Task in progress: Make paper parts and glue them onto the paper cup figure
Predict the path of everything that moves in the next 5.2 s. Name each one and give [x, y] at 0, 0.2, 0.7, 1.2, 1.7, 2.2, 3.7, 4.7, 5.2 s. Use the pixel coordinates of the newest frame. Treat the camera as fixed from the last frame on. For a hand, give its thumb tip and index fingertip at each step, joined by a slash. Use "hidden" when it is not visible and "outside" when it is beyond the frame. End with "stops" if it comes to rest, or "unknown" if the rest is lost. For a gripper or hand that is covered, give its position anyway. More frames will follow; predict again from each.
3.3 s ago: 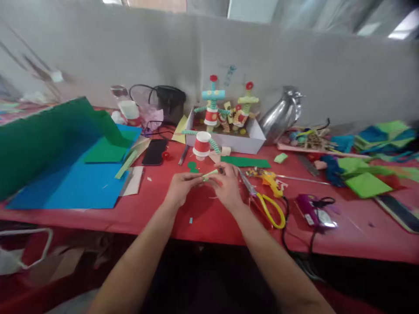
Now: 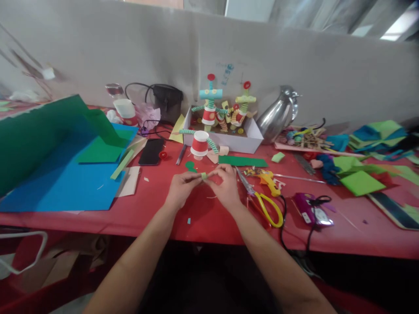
left hand: [204, 179]/[204, 175] [205, 181]/[206, 176] [203, 178]/[201, 174] [205, 176]/[204, 173] [203, 176]/[200, 175] [205, 179]/[204, 177] [207, 179]/[197, 169] [202, 177]/[200, 175] [203, 177]/[203, 174]

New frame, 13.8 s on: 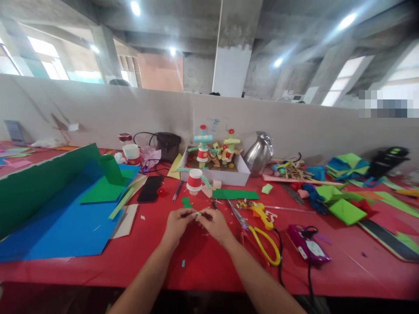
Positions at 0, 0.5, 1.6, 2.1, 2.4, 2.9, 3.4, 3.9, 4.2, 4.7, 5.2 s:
light green folded paper strip: [197, 215] [197, 216] [198, 212] [197, 213] [198, 211] [199, 210] [199, 211] [199, 212] [200, 211] [198, 207] [190, 201]
left hand: [198, 214]/[198, 214] [198, 213]/[197, 213] [197, 210]/[194, 207] [198, 212]/[195, 210] [198, 212]/[196, 209] [200, 213]/[198, 208] [199, 211]/[197, 209] [201, 212]/[199, 210] [199, 210]/[200, 207] [197, 209]/[196, 205] [189, 205]/[187, 203]
right hand: [198, 217]/[195, 218] [198, 215]/[196, 219] [204, 214]/[200, 209] [203, 214]/[197, 215] [202, 213]/[199, 214] [202, 211]/[206, 212] [202, 212]/[202, 212] [202, 213]/[201, 218] [205, 211]/[205, 216] [217, 208]/[216, 207] [255, 243]/[252, 231]

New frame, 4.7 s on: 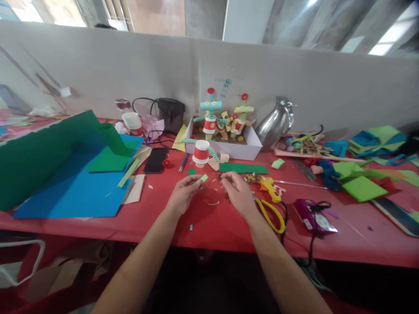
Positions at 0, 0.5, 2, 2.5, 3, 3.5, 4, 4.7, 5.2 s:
light green folded paper strip: [204, 178] [195, 172] [205, 184] [202, 182] [203, 179] [199, 178] [195, 179] [199, 184] [200, 184]
yellow hot glue gun: [267, 185] [267, 185] [267, 185] [267, 185] [267, 185] [270, 178] [246, 184] [233, 186] [229, 187]
left hand: [202, 180]/[201, 176] [194, 175]/[191, 173] [205, 184]/[204, 179] [202, 180]/[199, 177] [200, 179]/[199, 175] [196, 178]/[195, 174] [196, 182]/[192, 176] [199, 185]/[196, 178] [201, 184]/[198, 178]
right hand: [223, 179]/[221, 178] [259, 211]/[256, 201] [209, 186]/[204, 188] [242, 175]/[236, 173] [270, 193]/[266, 188] [267, 186]/[264, 183] [244, 199]/[242, 195] [231, 197]/[232, 187] [230, 197]/[228, 187]

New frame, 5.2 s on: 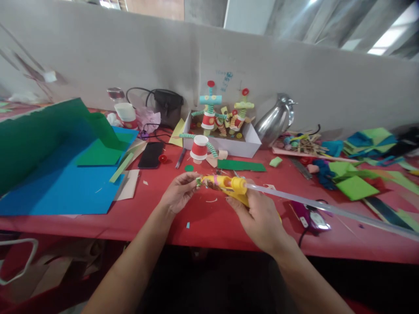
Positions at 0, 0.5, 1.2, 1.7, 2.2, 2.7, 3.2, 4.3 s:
light green folded paper strip: [198, 182] [198, 181] [203, 180] [206, 180] [205, 182] [205, 182] [199, 179] [212, 199]
yellow hot glue gun: [232, 186] [252, 177] [272, 182] stops
scissors with yellow and red handles: [260, 200] [260, 200] [260, 200] [260, 200] [260, 200] [260, 200] [252, 197] [239, 188]
left hand: [200, 182]/[197, 176] [198, 182]/[196, 176] [202, 179]/[199, 173] [206, 182]/[205, 176] [206, 183]/[201, 178] [206, 183]/[197, 174] [199, 179]/[189, 175] [214, 201]/[207, 196]
right hand: [231, 197]/[229, 185] [247, 186]/[248, 178] [218, 183]/[217, 182] [210, 181]/[210, 180] [208, 183]/[211, 177] [207, 182]/[210, 177] [257, 211]/[256, 199] [226, 198]/[230, 185]

